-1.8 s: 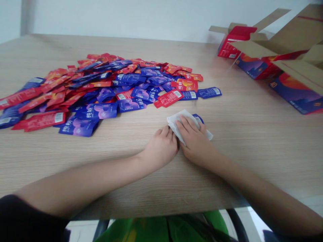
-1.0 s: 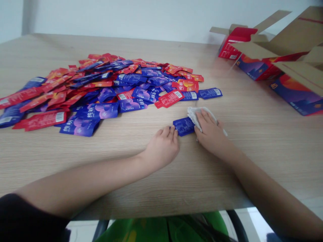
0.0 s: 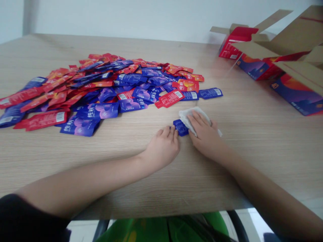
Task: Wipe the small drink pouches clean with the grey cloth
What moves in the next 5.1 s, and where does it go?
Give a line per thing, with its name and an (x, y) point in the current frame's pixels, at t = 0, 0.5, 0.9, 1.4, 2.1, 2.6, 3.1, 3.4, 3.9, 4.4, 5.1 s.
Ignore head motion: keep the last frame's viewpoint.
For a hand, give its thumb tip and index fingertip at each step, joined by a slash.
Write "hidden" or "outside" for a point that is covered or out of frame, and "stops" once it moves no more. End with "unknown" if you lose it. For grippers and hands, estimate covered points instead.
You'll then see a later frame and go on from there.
grey cloth: (196, 118) (191, 120) (185, 123) (185, 123) (190, 121) (187, 122) (189, 121) (200, 117) (194, 119) (189, 123) (199, 118)
blue drink pouch: (182, 127) (179, 128) (198, 120) (198, 120) (179, 130) (199, 119) (179, 130) (185, 126) (180, 127) (199, 119) (184, 126)
right hand: (190, 129)/(187, 117) (186, 132)/(184, 118) (181, 137)/(177, 122) (182, 137)/(178, 121) (185, 134)/(181, 120) (182, 137)/(177, 122) (185, 135)/(180, 121) (194, 128)/(190, 115) (191, 132)/(186, 118) (187, 138)/(179, 122) (194, 131)/(189, 116)

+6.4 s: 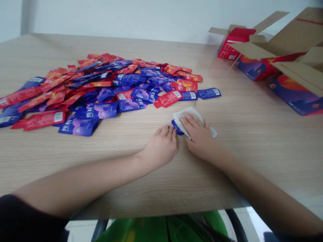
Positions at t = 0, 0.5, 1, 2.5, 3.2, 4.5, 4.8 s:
grey cloth: (190, 120) (191, 120) (194, 118) (199, 117) (186, 121) (187, 121) (198, 117)
blue drink pouch: (178, 128) (178, 128) (179, 126) (183, 125) (198, 117) (197, 117) (181, 125)
right hand: (186, 133)/(180, 119) (184, 133)/(181, 118) (187, 130)/(185, 116) (191, 126)/(190, 114) (181, 135)/(178, 120) (183, 133)/(179, 119) (190, 128)/(188, 114)

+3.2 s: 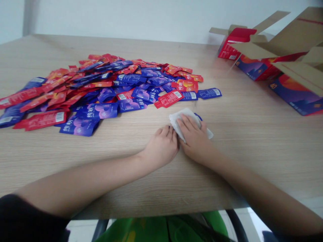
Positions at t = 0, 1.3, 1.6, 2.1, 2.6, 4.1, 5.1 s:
grey cloth: (187, 122) (187, 121) (198, 117) (202, 117) (201, 117) (195, 118) (196, 118)
blue drink pouch: (198, 118) (197, 117) (182, 126) (184, 125) (184, 125) (180, 126) (181, 126)
right hand: (181, 135)/(178, 120) (183, 134)/(179, 120) (190, 128)/(188, 115) (194, 126)/(193, 113) (192, 128)/(191, 114) (190, 132)/(187, 116) (191, 131)/(187, 116)

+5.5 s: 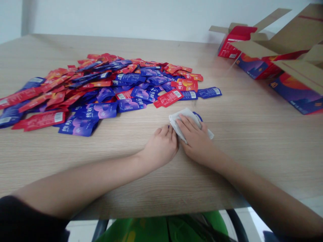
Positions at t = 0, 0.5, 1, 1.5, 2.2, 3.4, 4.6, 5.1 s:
grey cloth: (187, 122) (184, 123) (185, 123) (183, 122) (198, 116) (199, 116) (197, 118) (197, 115)
blue drink pouch: (197, 118) (196, 119) (197, 119) (196, 118) (182, 124) (182, 125) (179, 125) (179, 120)
left hand: (176, 143)/(175, 132) (176, 143)/(174, 134) (176, 143)/(174, 133) (176, 143)/(175, 133) (176, 143)/(176, 130) (176, 143)/(175, 130) (176, 142)/(174, 130) (177, 140)/(174, 124)
right hand: (184, 136)/(178, 120) (181, 138)/(175, 122) (183, 138)/(177, 121) (182, 138)/(176, 122) (192, 128)/(189, 113) (191, 128)/(190, 114) (188, 132)/(185, 116) (188, 125)/(186, 110)

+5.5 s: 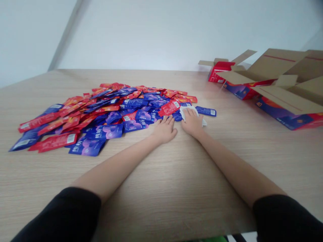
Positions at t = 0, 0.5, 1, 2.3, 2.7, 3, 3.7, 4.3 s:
grey cloth: (191, 114) (195, 110) (200, 111) (190, 139) (188, 138) (209, 117) (200, 131) (200, 131)
blue drink pouch: (178, 116) (181, 112) (185, 112) (187, 114) stops
red drink pouch: (170, 108) (176, 106) (181, 128) (179, 144) (180, 145) (180, 141) (181, 143) (189, 172)
left hand: (176, 129)/(174, 119) (173, 112)/(172, 106) (175, 136)/(177, 130) (174, 161)/(176, 146) (173, 159)/(178, 144) (171, 148)/(176, 136) (172, 142)/(174, 144) (178, 150)/(178, 160)
right hand: (183, 119)/(183, 110) (185, 114)/(188, 107) (190, 113)/(193, 107) (193, 133)/(191, 133) (192, 133)/(191, 133) (206, 123)/(205, 113) (181, 147)/(179, 150) (175, 158)/(185, 169)

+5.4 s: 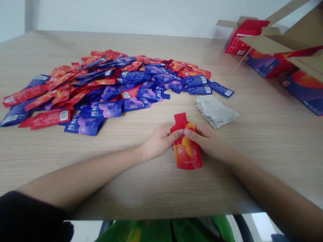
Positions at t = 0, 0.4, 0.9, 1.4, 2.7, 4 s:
red drink pouch: (186, 143) (188, 133) (189, 129) (191, 124) (183, 117) (184, 120)
left hand: (187, 132)/(184, 144) (193, 145)/(186, 151) (194, 148)/(189, 152) (192, 142)/(183, 157) (186, 137)/(179, 152) (186, 133)/(175, 156)
right hand: (182, 131)/(184, 140) (188, 121)/(190, 131) (187, 122)/(189, 126) (184, 127)/(184, 137) (180, 138)/(190, 147) (186, 136)/(193, 147)

